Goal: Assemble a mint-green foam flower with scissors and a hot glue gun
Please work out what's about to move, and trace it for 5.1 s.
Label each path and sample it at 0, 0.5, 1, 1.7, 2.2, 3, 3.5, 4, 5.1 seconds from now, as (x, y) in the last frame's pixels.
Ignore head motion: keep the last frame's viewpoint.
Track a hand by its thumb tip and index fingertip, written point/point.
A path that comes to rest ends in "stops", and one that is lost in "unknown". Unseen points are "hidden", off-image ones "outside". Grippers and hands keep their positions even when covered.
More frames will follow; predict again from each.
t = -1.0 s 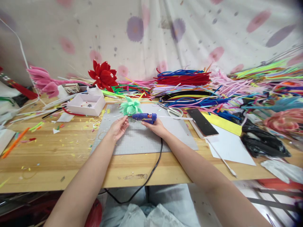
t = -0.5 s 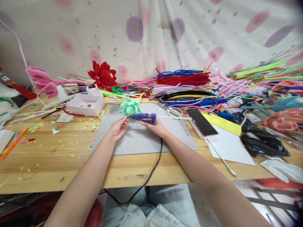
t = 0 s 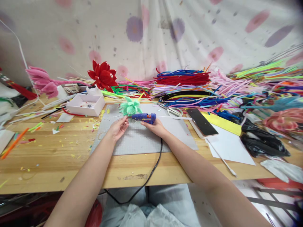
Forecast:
blue hot glue gun: (146, 117) (146, 117) (146, 117) (166, 105) (165, 108) stops
left hand: (126, 118)/(127, 119) (126, 117)/(126, 118) (126, 118)/(127, 118) (125, 118)/(127, 117) (126, 118)/(127, 117) (135, 106)/(134, 110) (138, 106)/(136, 109) (137, 107)/(136, 110) (137, 107)/(138, 107)
right hand: (141, 123)/(142, 122) (141, 123)/(142, 122) (141, 123)/(142, 123) (164, 109)/(160, 116) (161, 112)/(163, 113) (144, 110)/(142, 107) (141, 106)/(136, 102) (143, 109)/(136, 103) (144, 110)/(136, 105)

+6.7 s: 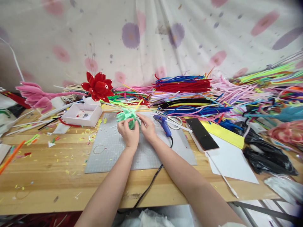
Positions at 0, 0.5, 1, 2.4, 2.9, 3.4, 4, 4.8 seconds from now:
left hand: (136, 121)/(133, 120) (135, 119)/(134, 118) (134, 118)/(133, 118) (134, 119)/(133, 118) (105, 113)/(109, 112) unknown
right hand: (141, 121)/(135, 114) (142, 121)/(134, 114) (142, 121)/(134, 115) (142, 122)/(134, 115) (143, 121)/(136, 114) (142, 121)/(137, 113) (156, 133)/(149, 132) (176, 136)/(175, 139)

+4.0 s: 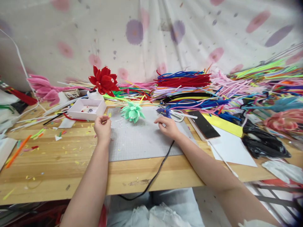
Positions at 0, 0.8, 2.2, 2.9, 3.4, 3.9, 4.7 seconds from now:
left hand: (109, 120)/(107, 117) (127, 128)/(127, 126) (138, 124)/(140, 124) (136, 122)/(137, 124) (138, 122)/(138, 123) (136, 122)/(137, 123) (139, 124)/(138, 124)
right hand: (161, 124)/(154, 124) (179, 127)/(178, 130) (148, 125)/(148, 126) (139, 123)/(135, 124) (139, 123)/(137, 123) (148, 119)/(147, 119) (164, 120)/(168, 118)

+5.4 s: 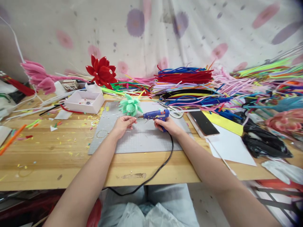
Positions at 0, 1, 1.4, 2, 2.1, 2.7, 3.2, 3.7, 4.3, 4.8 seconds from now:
blue hot glue gun: (157, 115) (156, 115) (157, 115) (157, 115) (156, 115) (157, 115) (157, 116) (157, 116) (157, 115) (173, 106)
right hand: (154, 120)/(156, 125) (154, 121)/(157, 126) (154, 121)/(157, 126) (154, 121)/(158, 126) (153, 121)/(158, 126) (154, 121)/(158, 126) (154, 121)/(158, 126) (154, 121)/(158, 126) (154, 120)/(158, 126) (170, 112)/(163, 120)

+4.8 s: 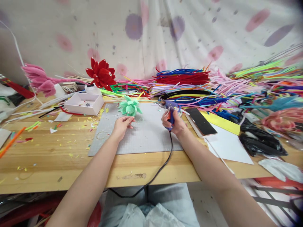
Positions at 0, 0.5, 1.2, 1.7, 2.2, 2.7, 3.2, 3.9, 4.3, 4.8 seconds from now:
blue hot glue gun: (171, 107) (165, 107) (163, 110) stops
left hand: (136, 118)/(134, 119) (137, 118)/(136, 119) (140, 116)/(141, 117) (140, 115)/(140, 116) stops
right hand: (169, 112)/(162, 120) (160, 110)/(163, 112) (154, 125)/(159, 126) (145, 115)/(142, 114) stops

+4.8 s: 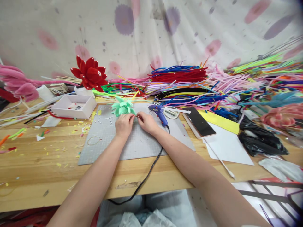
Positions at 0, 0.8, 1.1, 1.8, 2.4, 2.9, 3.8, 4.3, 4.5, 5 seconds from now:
blue hot glue gun: (158, 111) (158, 111) (158, 111) (158, 111) (158, 111) (159, 112) (155, 110) (151, 111) (146, 113) (138, 117)
left hand: (134, 115)/(134, 116) (133, 116)/(134, 117) (134, 116)/(134, 116) (90, 116)/(95, 114) (108, 124)/(108, 123) (109, 123)/(110, 124) (116, 122)/(117, 121) stops
right hand: (139, 119)/(135, 117) (138, 119)/(135, 119) (138, 119)/(135, 118) (143, 121)/(140, 121) (165, 127)/(171, 129) (156, 118)/(160, 117) (153, 119)/(152, 118) (148, 118)/(148, 121) (144, 118)/(145, 123) (134, 122)/(138, 127)

